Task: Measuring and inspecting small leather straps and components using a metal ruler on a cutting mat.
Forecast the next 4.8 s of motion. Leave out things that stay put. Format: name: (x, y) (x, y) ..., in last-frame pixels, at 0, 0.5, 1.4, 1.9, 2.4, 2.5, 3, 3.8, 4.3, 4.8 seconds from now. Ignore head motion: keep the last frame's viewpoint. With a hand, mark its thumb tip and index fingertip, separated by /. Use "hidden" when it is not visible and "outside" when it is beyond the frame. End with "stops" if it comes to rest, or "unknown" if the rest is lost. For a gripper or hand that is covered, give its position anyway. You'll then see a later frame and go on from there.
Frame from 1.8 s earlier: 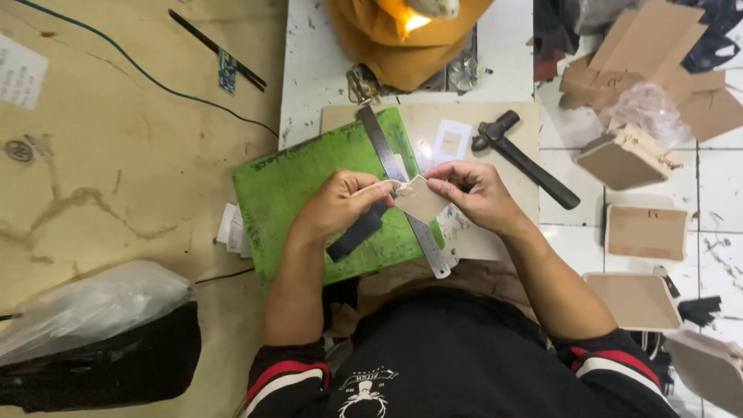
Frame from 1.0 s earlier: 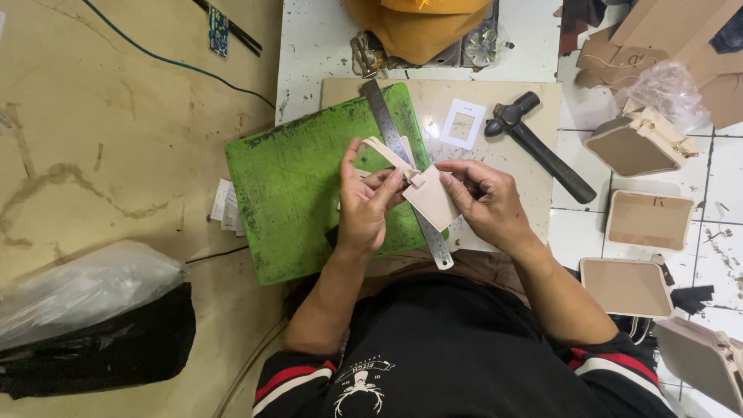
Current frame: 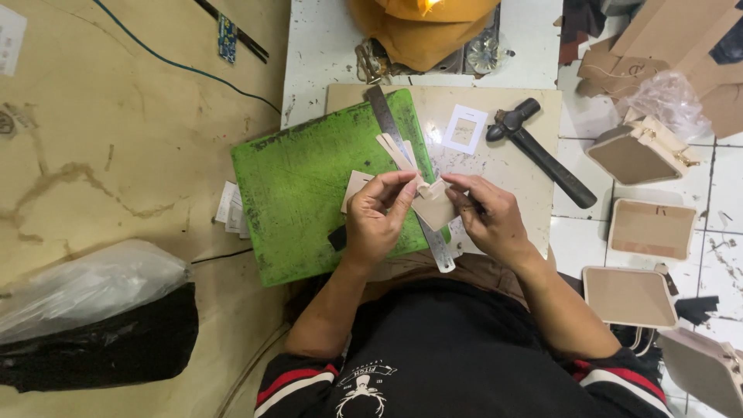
pale pink stitched leather tag: (434, 206) (439, 208) (443, 188) (446, 193) (437, 187) (436, 185) (442, 187) (438, 179) (431, 182) (392, 182)
looped leather strap with slits: (397, 156) (405, 165) (413, 160) (427, 167) (438, 165) (437, 164) (448, 173) (452, 166) (430, 176) (432, 180)
black leather strip: (338, 238) (338, 238) (338, 238) (338, 238) (353, 207) (358, 208) (316, 148) hidden hidden hidden
left hand: (414, 186)/(414, 173) (403, 173)/(381, 139) (442, 191)/(442, 185) (448, 191)/(448, 189) (375, 222)/(355, 197) (378, 223)/(365, 206) (367, 163)/(352, 164) outside/(325, 4) (414, 162)/(415, 171) (367, 157)/(372, 163)
right hand: (447, 188)/(437, 174) (451, 192)/(443, 179) (449, 192)/(449, 185) (451, 192)/(454, 188) (447, 188)/(455, 182) (447, 189)/(454, 181) (458, 193)/(466, 183) (458, 196)/(463, 185) (439, 191)/(454, 174) (439, 189)/(450, 186)

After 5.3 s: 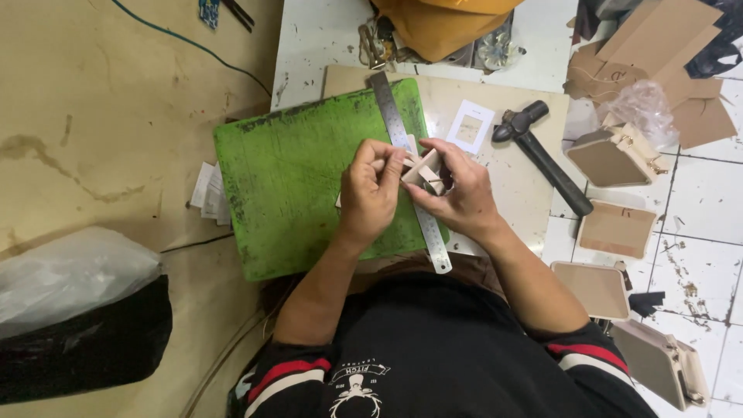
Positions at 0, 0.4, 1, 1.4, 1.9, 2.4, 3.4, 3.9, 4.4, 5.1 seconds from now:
pale pink stitched leather tag: (423, 171) (412, 174) (429, 196) (446, 216) (464, 177) (468, 179) (468, 179) (460, 187) (455, 206) (443, 203)
looped leather strap with slits: (418, 167) (400, 161) (400, 174) (366, 162) (410, 191) (374, 172) (399, 191) (404, 166) stops
beige slotted leather tag: (339, 200) (339, 200) (339, 200) (339, 200) (339, 200) (339, 200) (339, 200) (361, 185) (415, 193) (437, 181)
steel ruler: (403, 147) (403, 147) (403, 147) (403, 147) (403, 147) (413, 167) (451, 111) (454, 122) (461, 129) (467, 131)
thin brass marking pen: hidden (424, 181) (435, 204) (439, 209) (444, 215) (447, 220) hidden hidden hidden hidden
left hand: (398, 152)/(400, 159) (385, 151)/(386, 153) (369, 158)/(374, 161) (310, 138)/(309, 135) (378, 155)/(377, 151) (338, 153)/(339, 149) (370, 161)/(372, 155) (370, 195)/(339, 164) (407, 194)/(401, 186) (423, 201)/(428, 181)
right hand: (406, 186)/(422, 138) (400, 187)/(417, 137) (420, 212)/(429, 168) (433, 229)/(449, 196) (455, 195)/(472, 152) (423, 234)/(443, 192) (493, 189)/(489, 182) (471, 199)/(494, 183) (467, 209)/(473, 200) (455, 204)/(463, 206)

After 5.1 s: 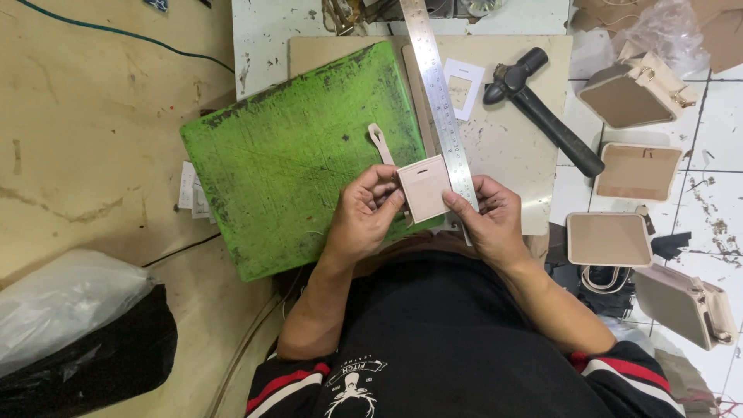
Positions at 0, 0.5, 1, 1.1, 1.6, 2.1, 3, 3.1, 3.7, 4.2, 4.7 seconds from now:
pale pink stitched leather tag: (426, 190) (425, 192) (425, 192) (425, 192) (480, 180) (470, 173) hidden hidden (471, 169) stops
beige slotted leather tag: (418, 166) (418, 167) (419, 168) (419, 168) (409, 185) (399, 184) (377, 191) (375, 188) (378, 179) (389, 186) (371, 183)
steel ruler: (441, 110) (440, 111) (441, 112) (439, 112) (468, 104) (457, 95) (459, 95) (459, 91) (456, 96) (468, 101) (511, 138)
thin brass marking pen: hidden hidden hidden hidden hidden hidden (446, 147) (443, 136) (459, 132) (471, 129) hidden
left hand: (406, 190)/(409, 168) (406, 191)/(410, 167) (406, 191)/(409, 169) (406, 190)/(408, 168) (390, 179)/(396, 165) (386, 179)/(391, 161) (372, 181)/(374, 164) (371, 179)/(373, 161) (375, 170)/(377, 157) (384, 175)/(388, 160) (368, 179)/(372, 168)
right hand: (440, 190)/(450, 190) (437, 191)/(448, 190) (437, 192)/(447, 190) (439, 193)/(449, 191) (498, 180)/(506, 176) (485, 161)/(498, 144) (429, 148)/(436, 131) (425, 139)/(433, 118) (434, 135)/(436, 122) (465, 133)/(483, 114) (543, 159)/(548, 165)

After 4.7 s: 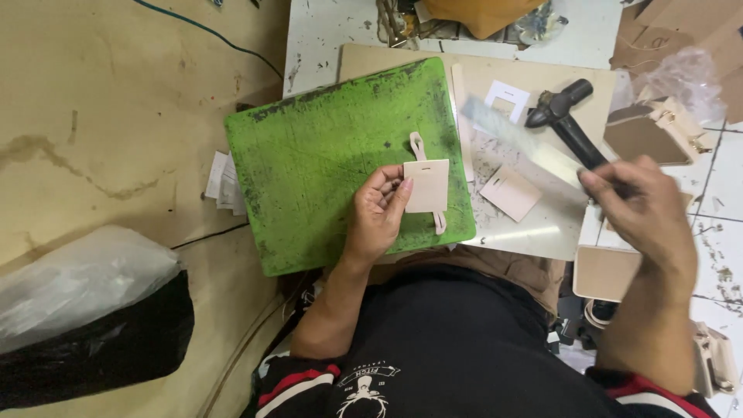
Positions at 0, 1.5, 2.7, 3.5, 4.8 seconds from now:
beige slotted leather tag: (426, 186) (436, 194) (437, 195) (435, 196) (441, 203)
steel ruler: (551, 159) (568, 196) (570, 196) (568, 195) (545, 195)
thin brass marking pen: hidden hidden (611, 194) (609, 194) (586, 193)
left hand: (411, 184)/(416, 174) (420, 190)/(425, 176) (423, 193)/(427, 179) (421, 192)/(425, 178) (422, 200)/(426, 178)
right hand: (583, 182)/(586, 189) (565, 197)/(594, 195) (565, 198)/(596, 194) (563, 199)/(593, 193) (543, 197)/(572, 195)

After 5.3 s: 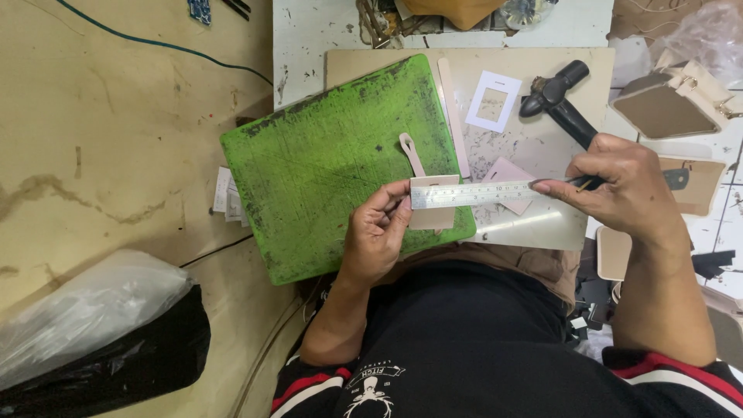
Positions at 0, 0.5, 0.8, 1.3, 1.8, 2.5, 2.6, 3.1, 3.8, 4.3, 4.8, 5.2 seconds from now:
beige slotted leather tag: (433, 207) (433, 206) (433, 206) (432, 206) (432, 206) (431, 206) (431, 206) (417, 189) (421, 178) (413, 180) (405, 174) (405, 175)
steel ruler: (544, 188) (544, 186) (544, 187) (542, 187) (543, 185) (543, 185) (543, 186) (529, 129) (472, 182) stops
long flat leather strip: (455, 117) (455, 117) (455, 117) (455, 117) (455, 117) (455, 117) (455, 117) (455, 117) (447, 108) (455, 120) (437, 244) (437, 238)
thin brass marking pen: (585, 183) (585, 182) (584, 183) (583, 181) (584, 181) (583, 180) (584, 180) (555, 148) (518, 108) stops
left hand: (412, 206)/(417, 184) (412, 205)/(416, 184) (412, 205)/(416, 184) (411, 206)/(418, 184) (411, 205)/(416, 183) (410, 204)/(415, 183) (411, 204)/(415, 183) (398, 190)/(404, 174) (397, 180)/(403, 165) (389, 185)/(389, 172) stops
right hand: (540, 191)/(572, 187) (538, 190)/(569, 186) (538, 189)/(571, 186) (538, 191)/(570, 185) (536, 189)/(568, 183) (537, 188)/(567, 183) (537, 188)/(567, 183) (562, 146)/(567, 147) (453, 119)/(459, 105) (450, 93)/(456, 87) (412, 207)/(410, 188) (417, 204)/(414, 187)

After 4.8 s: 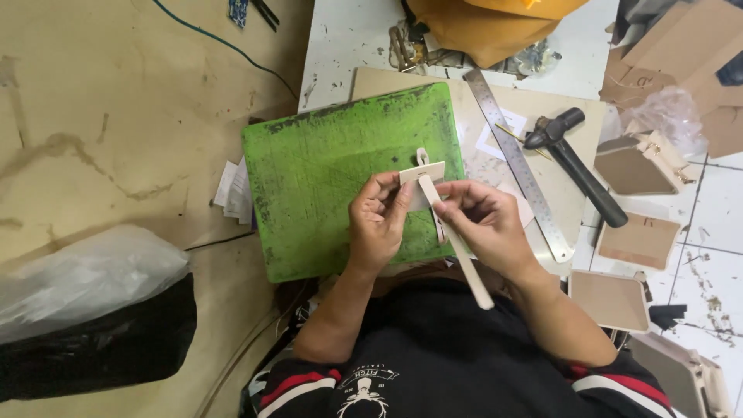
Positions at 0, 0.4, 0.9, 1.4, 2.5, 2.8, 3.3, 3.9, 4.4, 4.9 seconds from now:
beige slotted leather tag: (418, 185) (418, 185) (412, 191) (448, 181) (440, 188) stops
long flat leather strip: (455, 242) (450, 240) (476, 174) (478, 157) stops
dark metal hole punch: hidden hidden hidden hidden hidden hidden (422, 134) (445, 163) stops
left hand: (409, 186)/(408, 175) (409, 190)/(409, 180) (403, 185)/(406, 175) (445, 165)/(454, 158) (439, 63)/(438, 46) (426, 48)/(439, 54) (424, 155)/(417, 147) (451, 166)/(453, 156) (455, 166)/(453, 160) (458, 167)/(456, 163)
right hand: (431, 209)/(430, 192) (434, 208)/(432, 193) (485, 165)/(489, 153) (485, 156)/(487, 144) (480, 124)/(485, 115) (483, 128)/(483, 122) (474, 186)/(467, 180) (484, 182)/(477, 176) stops

